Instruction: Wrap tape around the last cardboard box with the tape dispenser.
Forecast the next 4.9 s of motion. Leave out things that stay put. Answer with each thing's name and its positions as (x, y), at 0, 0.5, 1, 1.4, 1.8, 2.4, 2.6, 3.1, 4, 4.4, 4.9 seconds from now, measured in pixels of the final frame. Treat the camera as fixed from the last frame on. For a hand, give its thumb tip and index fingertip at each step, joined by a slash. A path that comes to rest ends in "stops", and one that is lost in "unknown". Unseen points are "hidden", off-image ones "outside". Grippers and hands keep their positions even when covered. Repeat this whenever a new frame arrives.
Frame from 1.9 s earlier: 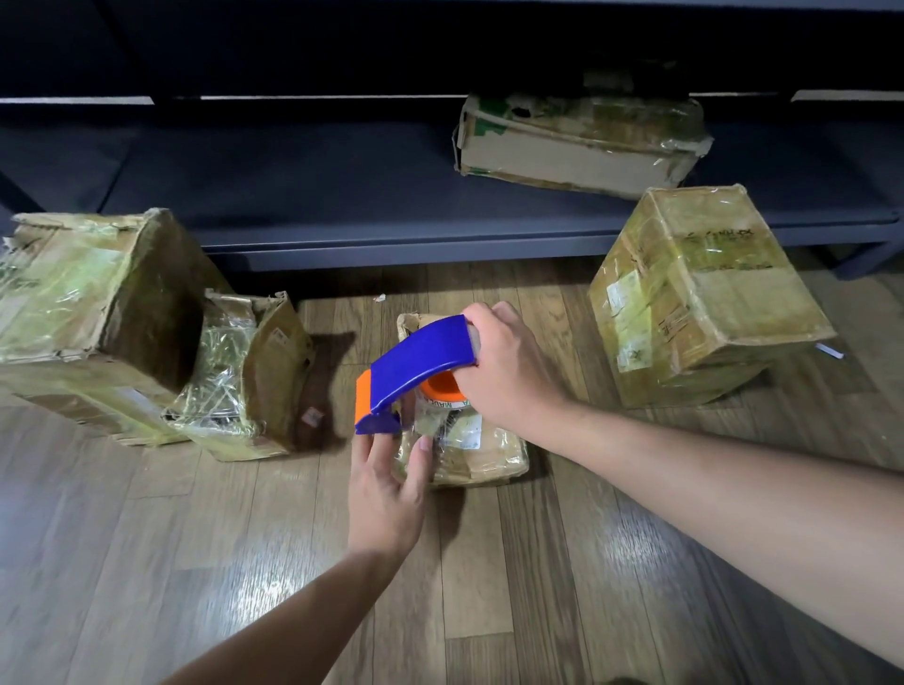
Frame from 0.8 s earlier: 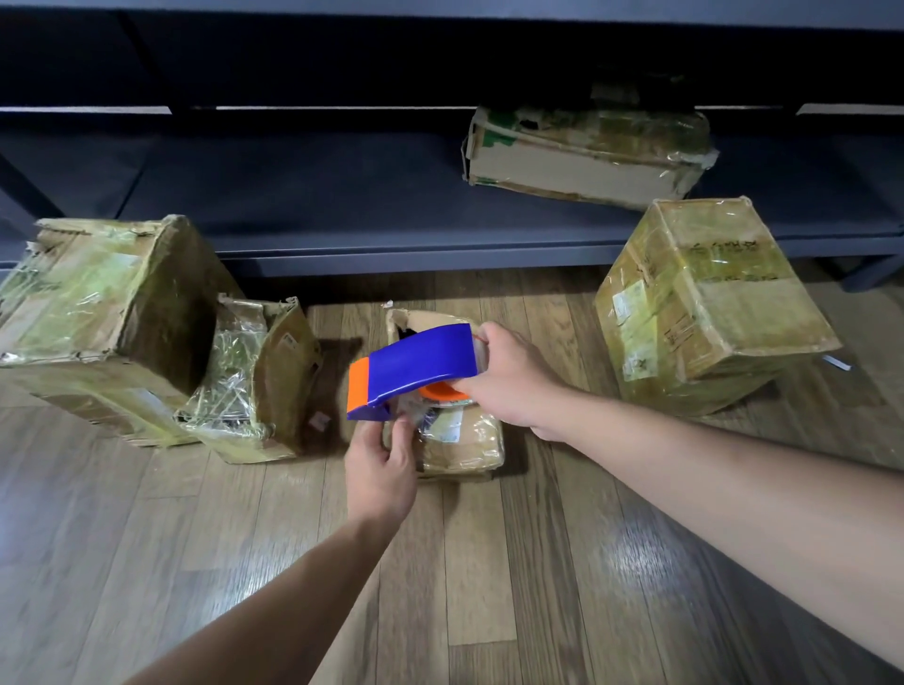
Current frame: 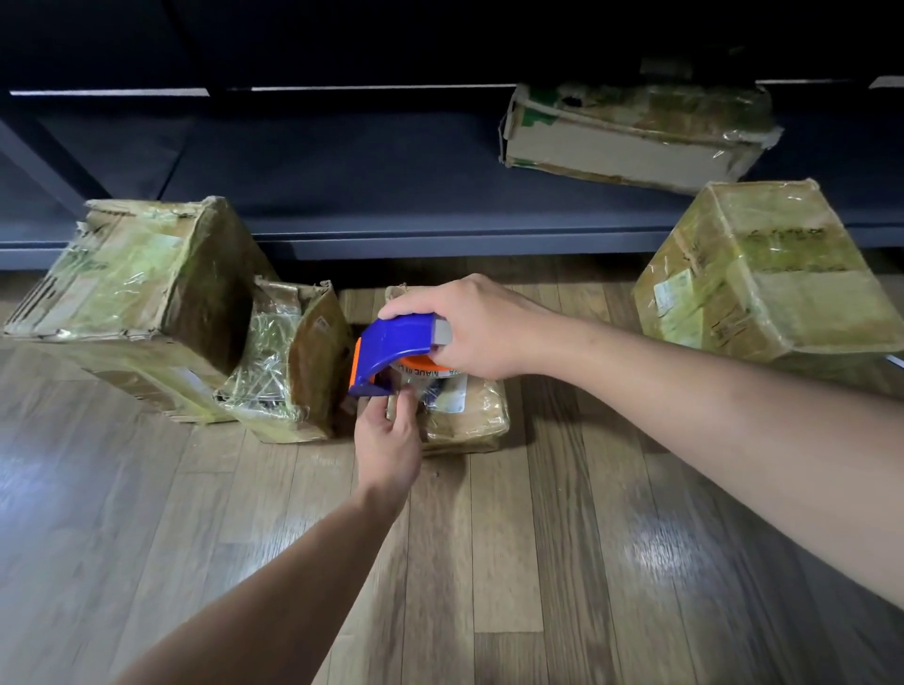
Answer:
blue and orange tape dispenser: (401, 353) (400, 346) (424, 354) (462, 343) (454, 324) (451, 335) (447, 334) (448, 335) (525, 338) (575, 347) (518, 367)
small flat taped cardboard box: (446, 379) (446, 381) (447, 376) (445, 369) (409, 354) (421, 365) stops
left hand: (404, 389)/(406, 419) (409, 386)/(413, 415) (403, 391)/(411, 411) (400, 377)/(419, 366) (368, 361)/(380, 348) (408, 387)/(363, 331) (443, 424)/(389, 319) (439, 437)/(392, 319) (422, 444)/(393, 320) (422, 446)/(395, 321) (488, 345)/(403, 285)
right hand: (423, 346)/(379, 309) (436, 326)/(380, 309) (453, 366)/(415, 324) (498, 354)/(453, 310) (486, 334)/(450, 289) (495, 333)/(457, 291) (485, 332)/(445, 292) (482, 327)/(421, 276) (553, 344)/(517, 284) (593, 359)/(569, 292) (537, 373)/(507, 326)

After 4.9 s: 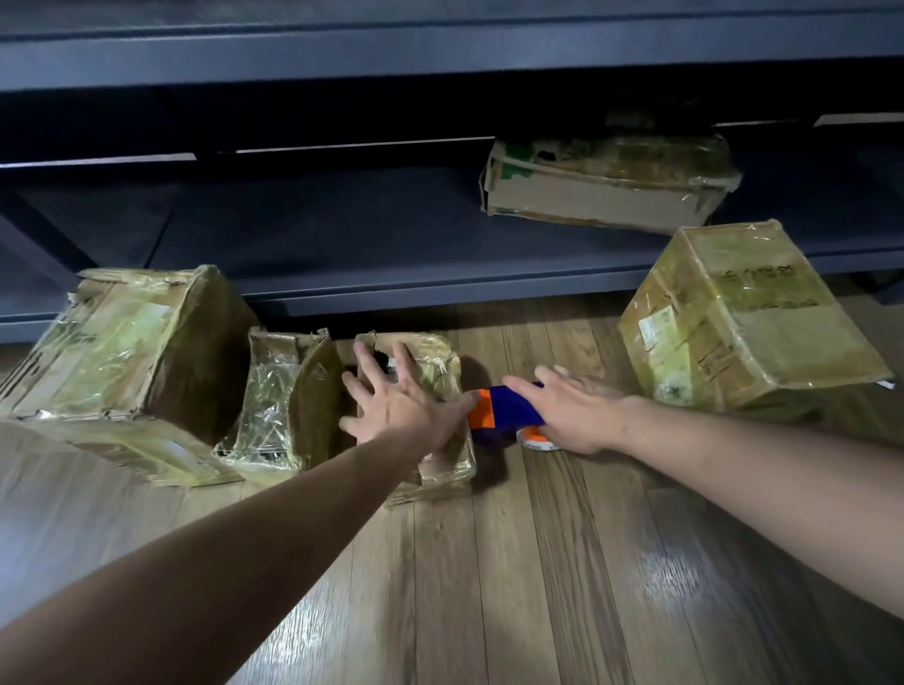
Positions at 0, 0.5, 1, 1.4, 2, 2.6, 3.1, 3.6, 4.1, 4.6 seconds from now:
blue and orange tape dispenser: (514, 411) (483, 381) (438, 403) (457, 397) (496, 396) (531, 392) (505, 396) (440, 412) (416, 418) (458, 406)
small flat taped cardboard box: (412, 414) (419, 398) (402, 426) (401, 425) (400, 426) (396, 424) (408, 420) (414, 431) (402, 433) (400, 435)
left hand: (483, 393)/(396, 337) (401, 374)/(381, 328) (422, 468)/(390, 366) (456, 481)/(385, 365) (469, 487)/(404, 364) (455, 438)/(415, 356) (436, 435)/(420, 343) (371, 452)/(382, 387) (439, 487)/(369, 381) (438, 488)/(370, 382)
right hand: (534, 415)/(501, 370) (510, 386)/(472, 322) (454, 396)/(406, 336) (465, 406)/(423, 337) (521, 393)/(474, 339) (542, 402)/(504, 351) (532, 407)/(489, 352) (469, 404)/(432, 348) (433, 407)/(397, 354) (467, 411)/(429, 346)

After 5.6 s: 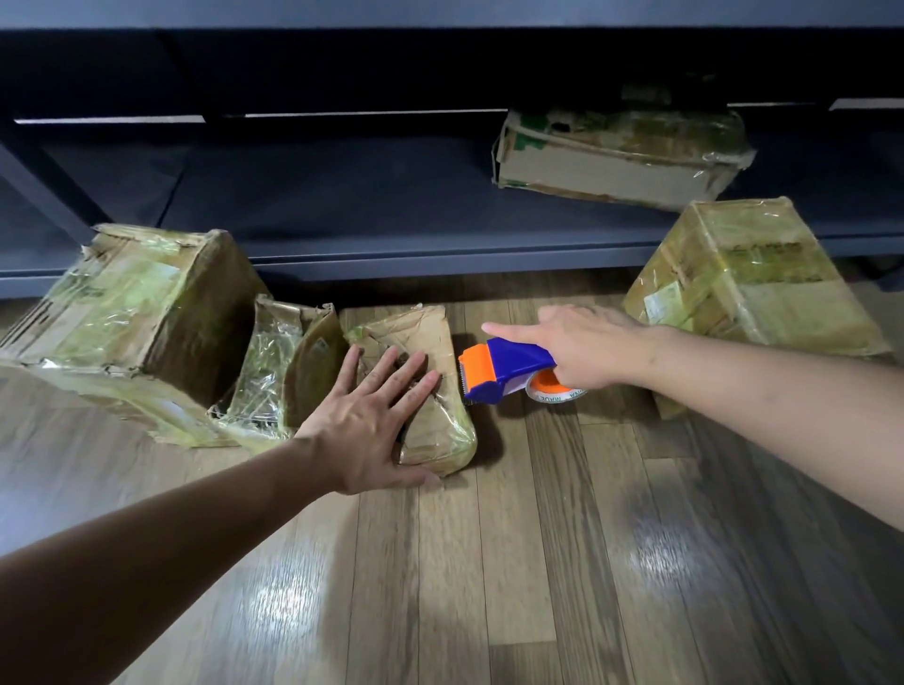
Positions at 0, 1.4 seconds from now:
blue and orange tape dispenser: (517, 369) (519, 395)
right hand: (534, 365)/(485, 310) (533, 389)/(493, 351)

